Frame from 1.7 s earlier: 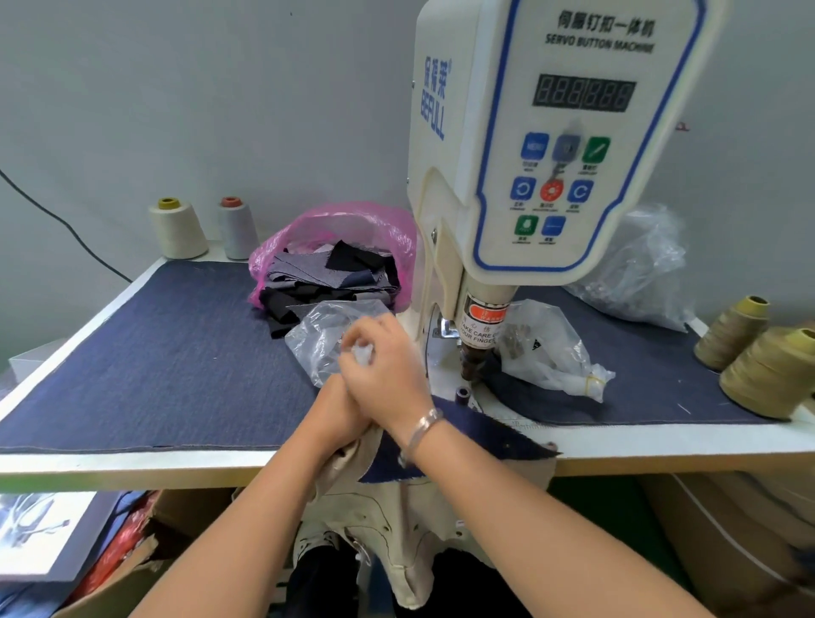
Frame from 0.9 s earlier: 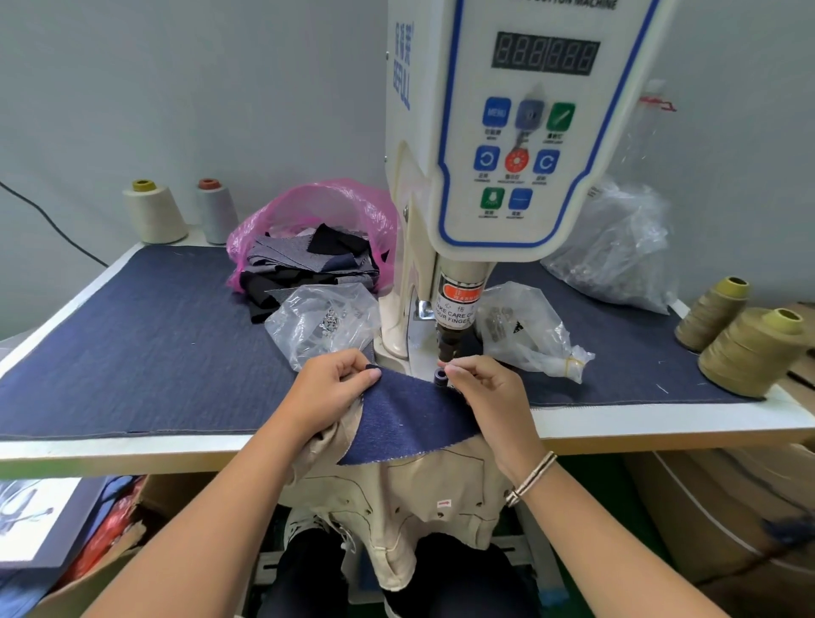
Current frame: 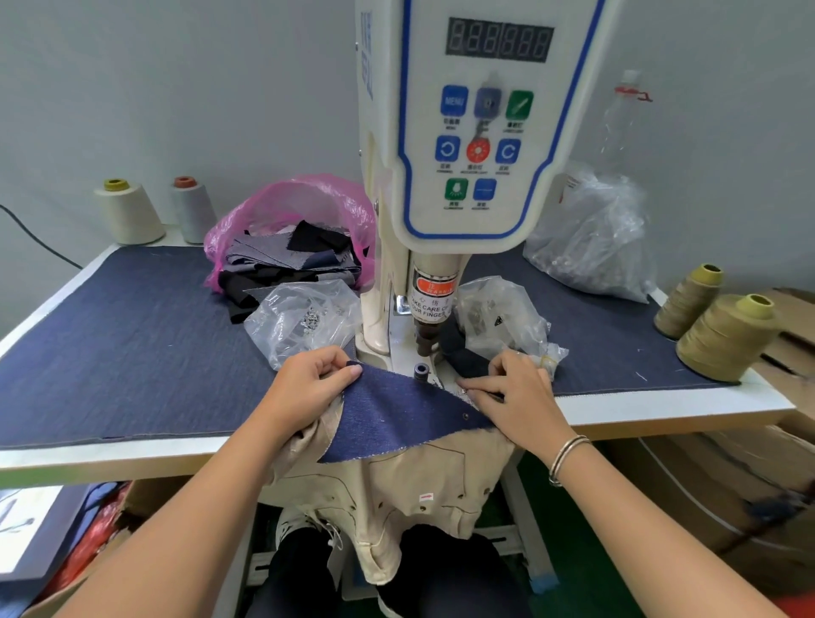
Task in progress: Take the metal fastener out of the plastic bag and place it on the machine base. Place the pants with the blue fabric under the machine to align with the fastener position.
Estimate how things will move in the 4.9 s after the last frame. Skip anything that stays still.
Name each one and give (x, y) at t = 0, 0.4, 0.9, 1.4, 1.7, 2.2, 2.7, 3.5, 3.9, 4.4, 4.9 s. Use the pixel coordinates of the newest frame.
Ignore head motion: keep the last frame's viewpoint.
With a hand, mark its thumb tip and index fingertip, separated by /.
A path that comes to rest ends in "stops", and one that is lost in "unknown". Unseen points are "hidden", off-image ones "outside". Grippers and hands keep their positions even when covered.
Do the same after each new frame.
beige pants: (388, 491) (386, 489) (385, 492) (386, 493) (381, 489) (414, 473) (424, 478) (423, 478) (425, 484) (384, 479) (384, 495)
blue denim triangle: (392, 413) (392, 411) (391, 412) (390, 413) (392, 414) (429, 384) (436, 387) (435, 387) (433, 401) (385, 395) (393, 417)
left hand: (358, 367)/(351, 383) (359, 367)/(351, 383) (357, 368)/(351, 382) (358, 370)/(351, 382) (358, 365)/(357, 377) (392, 345)/(385, 356) (397, 347)/(383, 357) (392, 348)/(379, 359) (391, 369)/(390, 379) (342, 355)/(341, 365) (346, 376)/(344, 385)
right hand: (465, 385)/(454, 373) (461, 384)/(460, 385) (419, 356)/(428, 358) (424, 357)/(424, 359) (442, 406)/(457, 422) (489, 358)/(476, 364) (491, 356)/(481, 364) (492, 356)/(484, 368) (492, 375)/(491, 384) (514, 316)/(510, 320) (494, 301)/(493, 302)

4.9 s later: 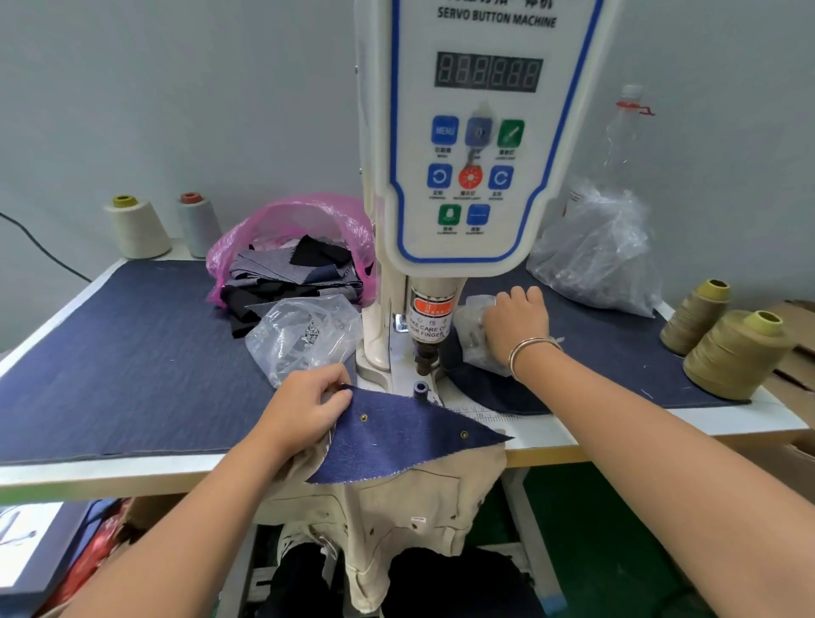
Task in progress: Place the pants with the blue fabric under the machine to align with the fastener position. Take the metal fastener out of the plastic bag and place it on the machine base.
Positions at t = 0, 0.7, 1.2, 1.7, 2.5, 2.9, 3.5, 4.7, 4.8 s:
beige pants: (382, 516) (384, 516) (382, 517) (377, 521) (374, 522) (366, 522) (351, 512) stops
blue denim triangle: (392, 436) (393, 432) (390, 431) (384, 435) (379, 435) (354, 456) (354, 453) stops
left hand: (346, 393)/(343, 403) (343, 391)/(342, 402) (343, 391)/(343, 402) (342, 391)/(341, 402) (345, 393)/(343, 401) (339, 395)/(344, 409) (336, 397)/(323, 409) (341, 393)/(335, 406) (343, 392)/(336, 407)
right hand: (496, 316)/(495, 317) (492, 325)/(494, 319) (445, 366)/(436, 380) (426, 372)/(416, 384) (429, 375)/(417, 375) (332, 369)/(308, 384) (313, 329)/(305, 333) (308, 339)/(300, 341) (304, 343)/(298, 340)

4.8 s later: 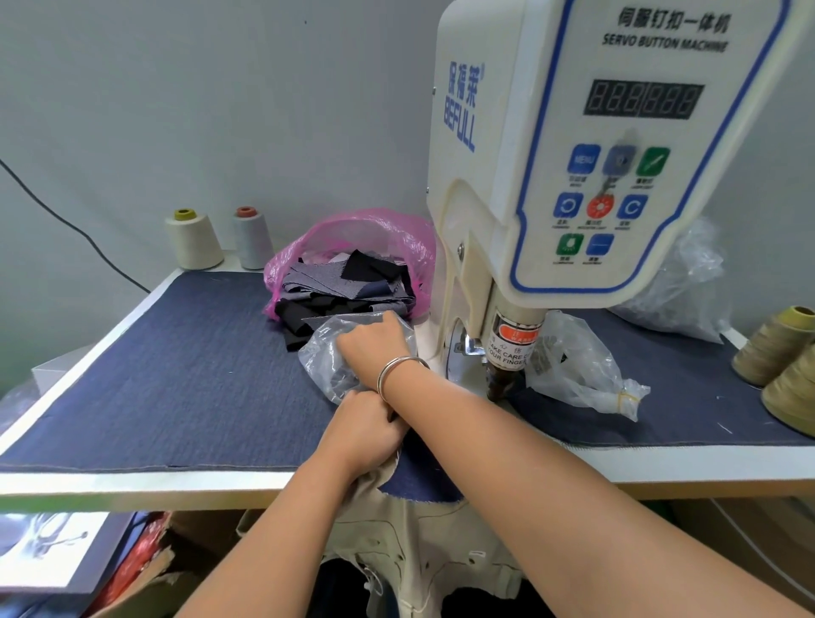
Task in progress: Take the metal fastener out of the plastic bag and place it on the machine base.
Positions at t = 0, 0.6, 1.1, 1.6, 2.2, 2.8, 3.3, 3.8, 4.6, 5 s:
beige pants: (410, 542) (412, 541) (415, 543) (415, 543) (413, 541) (436, 544) (433, 544) (424, 544) (401, 535) (401, 531)
blue denim triangle: (418, 475) (418, 476) (424, 476) (425, 476) (422, 477) (450, 457) (445, 458) (425, 461) (415, 478) (420, 478)
small metal fastener: hidden hidden hidden hidden (340, 352) (501, 397) (487, 406) (489, 413) stops
right hand: (357, 359)/(351, 355) (363, 350)/(355, 347) (348, 342)/(350, 343) (357, 350)/(351, 352) (344, 354)/(345, 352) (495, 400)/(490, 398) (486, 405)/(481, 405) (456, 452)/(441, 456) (360, 293)/(356, 294) (356, 245)/(356, 255)

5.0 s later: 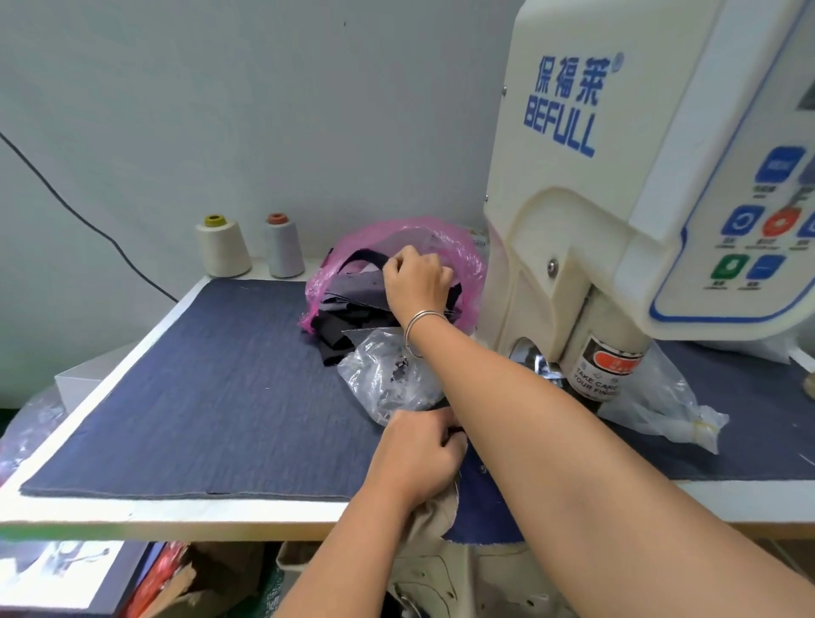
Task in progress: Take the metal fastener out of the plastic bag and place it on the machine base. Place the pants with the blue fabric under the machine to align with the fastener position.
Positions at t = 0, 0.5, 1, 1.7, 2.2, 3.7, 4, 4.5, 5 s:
beige pants: (465, 573) (474, 587) (466, 605) (563, 582) (519, 617) (538, 600) (536, 586) (517, 567) (485, 551)
blue denim triangle: (481, 512) (494, 511) (537, 445) (717, 522) hidden outside outside (698, 612) (663, 595)
blue denim triangle: (369, 261) (417, 448) (511, 540) (634, 472) outside (574, 496) (576, 487) (552, 462) (519, 451)
left hand: (459, 433)/(458, 456) (432, 433)/(447, 437) (503, 456)/(504, 440) (511, 466)/(516, 475) (551, 485)/(579, 506) (478, 489)/(447, 495) (478, 461)/(461, 479) (469, 442)/(445, 444) (436, 424)/(435, 416)
right hand: (398, 255)/(396, 265) (410, 380)/(412, 403) (525, 478)/(529, 507) (657, 421)/(655, 433) (578, 531)/(618, 562) (614, 474)/(585, 448) (621, 461)/(614, 437) (599, 436)/(600, 411) (570, 426)/(585, 409)

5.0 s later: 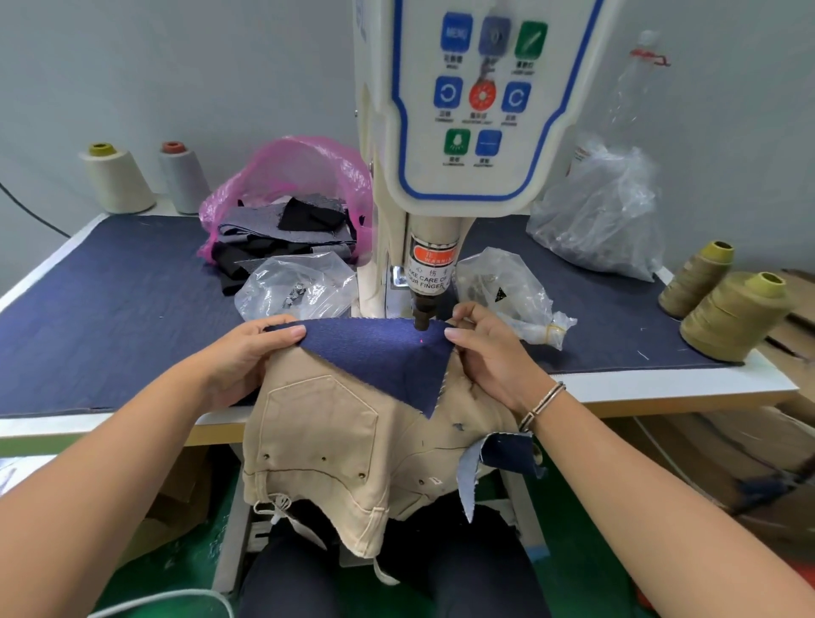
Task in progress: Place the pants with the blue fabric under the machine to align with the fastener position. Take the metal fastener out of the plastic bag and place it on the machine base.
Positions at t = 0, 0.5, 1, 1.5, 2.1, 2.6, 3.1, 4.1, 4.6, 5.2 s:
beige pants: (357, 440) (351, 440) (350, 440) (351, 440) (371, 452) (368, 461) (369, 466) (365, 466) stops
blue denim triangle: (497, 459) (488, 464) (485, 463) (483, 462) (486, 483) (478, 493) (475, 493) (479, 496) stops
blue denim triangle: (392, 357) (388, 358) (387, 358) (387, 358) (422, 376) (419, 383) (418, 388) (419, 389) (408, 392) (401, 398)
small brass fastener cap: hidden hidden hidden (418, 342) (453, 372) (446, 388) (447, 392) (446, 394) (442, 398) hidden
small brass fastener cap: hidden hidden hidden hidden hidden hidden hidden (499, 277) (438, 326) (423, 331)
left hand: (312, 336)/(319, 332) (304, 333)/(314, 333) (303, 332)/(307, 333) (303, 334)/(305, 336) (358, 332)/(357, 339) (359, 335)/(360, 342) (360, 339)/(360, 346) stops
right hand: (442, 335)/(450, 318) (442, 336)/(452, 322) (442, 337)/(456, 323) (442, 337)/(459, 326) (485, 355)/(489, 342) (489, 291)/(500, 287) (498, 284)/(494, 286) (498, 276)/(502, 287) (441, 330)/(462, 345) (419, 333)/(422, 341)

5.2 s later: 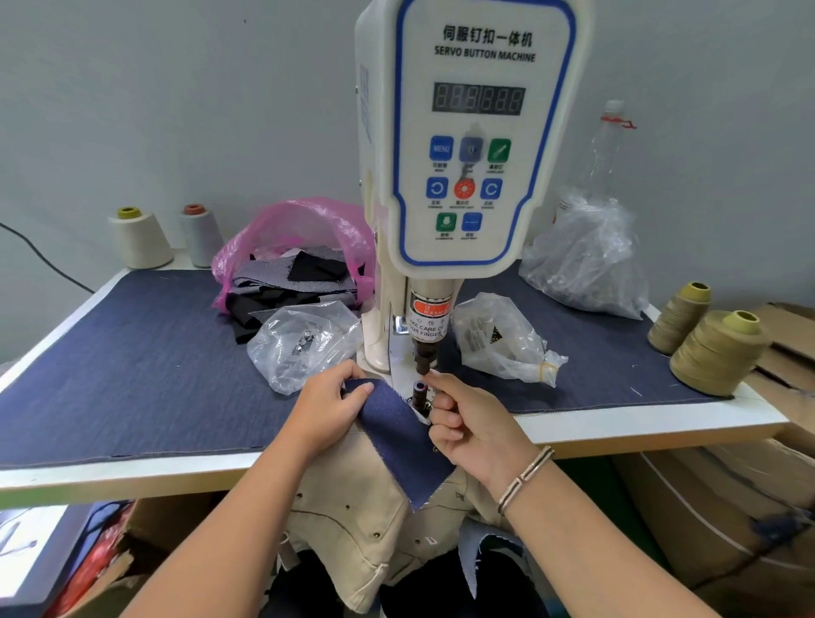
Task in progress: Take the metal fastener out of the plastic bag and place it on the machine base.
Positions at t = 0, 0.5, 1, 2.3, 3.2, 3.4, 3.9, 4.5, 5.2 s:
blue denim triangle: (484, 542) (475, 539) (472, 540) hidden hidden hidden hidden (461, 538) (476, 541)
blue denim triangle: (405, 440) (400, 441) (400, 442) (406, 469) (407, 475) (408, 475) (407, 471) (405, 466) (417, 442)
small metal fastener: hidden hidden hidden hidden hidden hidden hidden (322, 358) (426, 374)
right hand: (421, 377)/(424, 384) (427, 373)/(419, 379) (425, 373)/(417, 377) (315, 339)/(309, 334) (294, 346)/(291, 347) (299, 348)/(295, 347) (286, 337)/(293, 325) (326, 365)/(320, 361) (427, 377)/(427, 370)

